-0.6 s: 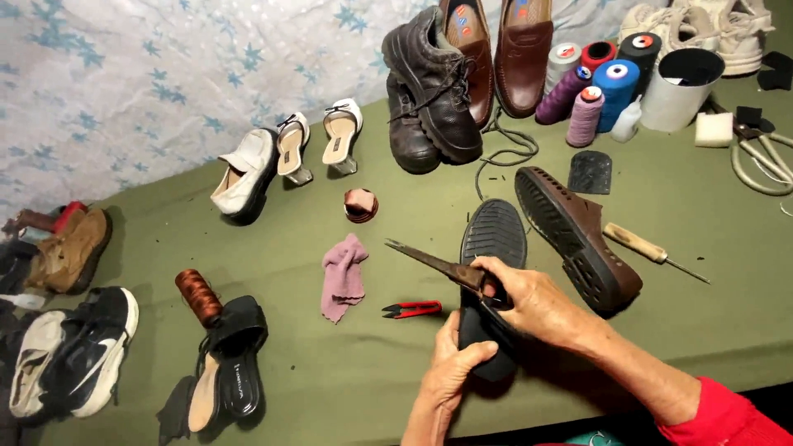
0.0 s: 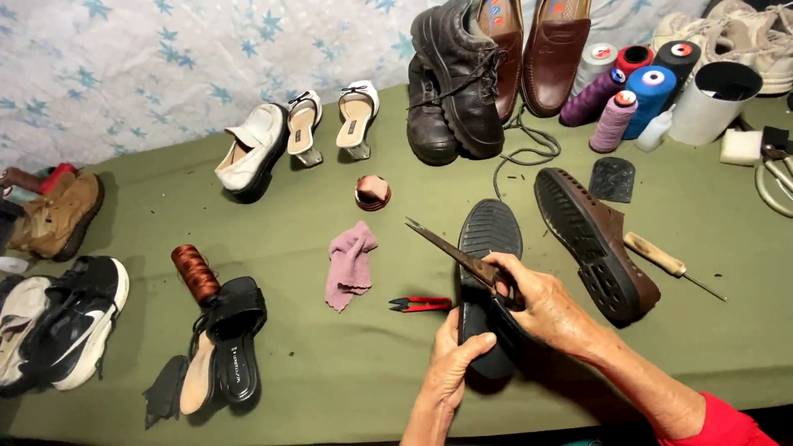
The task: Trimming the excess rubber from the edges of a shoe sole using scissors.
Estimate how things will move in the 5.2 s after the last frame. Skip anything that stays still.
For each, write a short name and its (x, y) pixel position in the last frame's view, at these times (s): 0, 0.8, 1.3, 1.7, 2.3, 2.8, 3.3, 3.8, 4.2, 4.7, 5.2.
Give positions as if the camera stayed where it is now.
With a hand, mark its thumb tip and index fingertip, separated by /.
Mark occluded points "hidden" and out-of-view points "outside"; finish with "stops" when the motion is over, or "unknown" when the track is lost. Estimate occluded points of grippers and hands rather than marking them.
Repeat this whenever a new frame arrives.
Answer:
shoe with black rubber sole: (489, 287) (491, 289) (495, 289) (497, 291) (489, 289) (485, 279) (491, 267) (459, 249) (445, 264) (465, 270) (494, 273)
large rusty scissors: (478, 268) (478, 263) (478, 266) (481, 269) (466, 268) (458, 258) (461, 247) (568, 280) (561, 356) (555, 367) (571, 360)
left hand: (494, 338)/(484, 309) (492, 343)/(485, 307) (483, 338)/(483, 302) (472, 333)/(479, 302) (469, 329)/(477, 299) (479, 331)/(480, 304) (484, 323)/(487, 286) (450, 328)/(450, 291) (436, 349)/(439, 305) (452, 367)/(458, 319) (485, 366)/(490, 309)
right hand: (496, 310)/(485, 266) (492, 299)/(481, 262) (493, 298)/(478, 265) (497, 294)/(477, 268) (482, 296)/(466, 265) (478, 287)/(462, 256) (485, 280)/(466, 244) (552, 317)/(546, 272) (572, 410)/(555, 348) (561, 419)/(558, 346) (569, 401)/(591, 331)

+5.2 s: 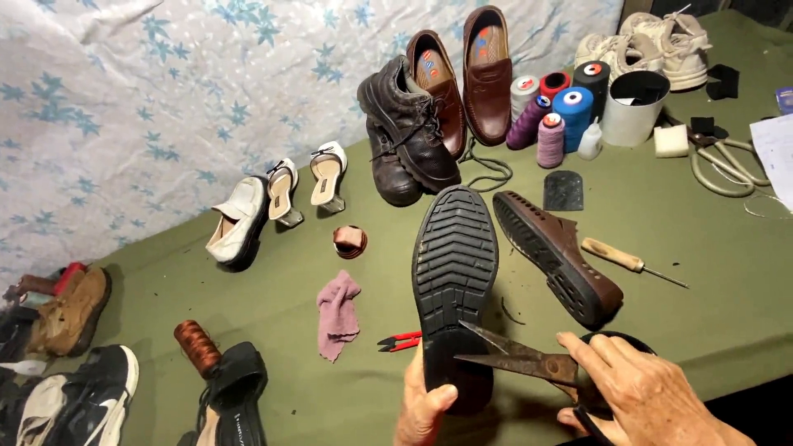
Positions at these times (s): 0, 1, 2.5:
shoe with black rubber sole: (455, 297) (484, 299) (499, 303)
left hand: (455, 387)/(460, 331) (469, 371)/(481, 325) (467, 369)/(485, 324)
right hand: (558, 409)/(565, 336) (553, 400)/(538, 365) (546, 397)/(542, 365)

